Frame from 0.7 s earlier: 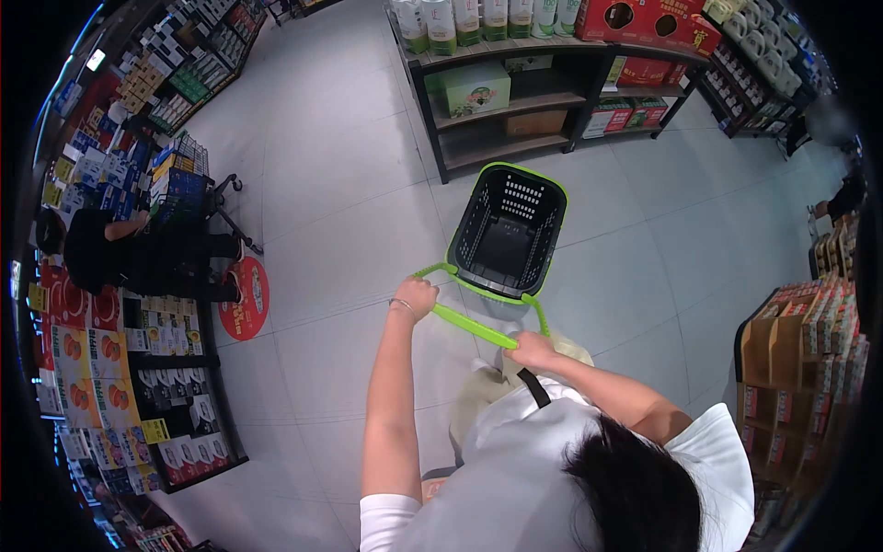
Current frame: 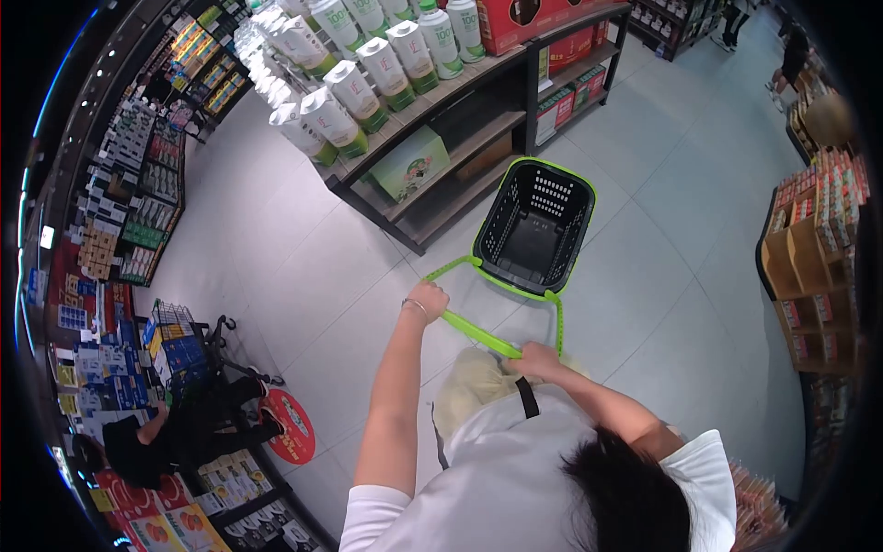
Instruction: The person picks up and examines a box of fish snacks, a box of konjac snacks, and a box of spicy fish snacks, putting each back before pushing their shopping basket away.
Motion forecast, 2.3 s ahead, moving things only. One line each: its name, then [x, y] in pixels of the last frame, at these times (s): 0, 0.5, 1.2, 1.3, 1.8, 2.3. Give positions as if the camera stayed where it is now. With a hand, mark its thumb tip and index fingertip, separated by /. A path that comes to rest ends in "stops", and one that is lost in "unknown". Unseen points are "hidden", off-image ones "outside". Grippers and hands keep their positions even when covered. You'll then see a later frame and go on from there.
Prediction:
black shopping basket with green handle: [533, 232] [558, 158] [633, 111] [642, 107] [680, 90] [707, 80]
left hand: [437, 305]/[436, 307] [455, 210]/[455, 212] [543, 142]/[543, 145] [556, 131]/[557, 135] [604, 102]/[603, 105] [641, 77]/[641, 80]
right hand: [508, 363]/[523, 363] [506, 271]/[516, 278] [592, 195]/[596, 203] [607, 184]/[610, 192] [646, 145]/[649, 151] [674, 114]/[678, 120]

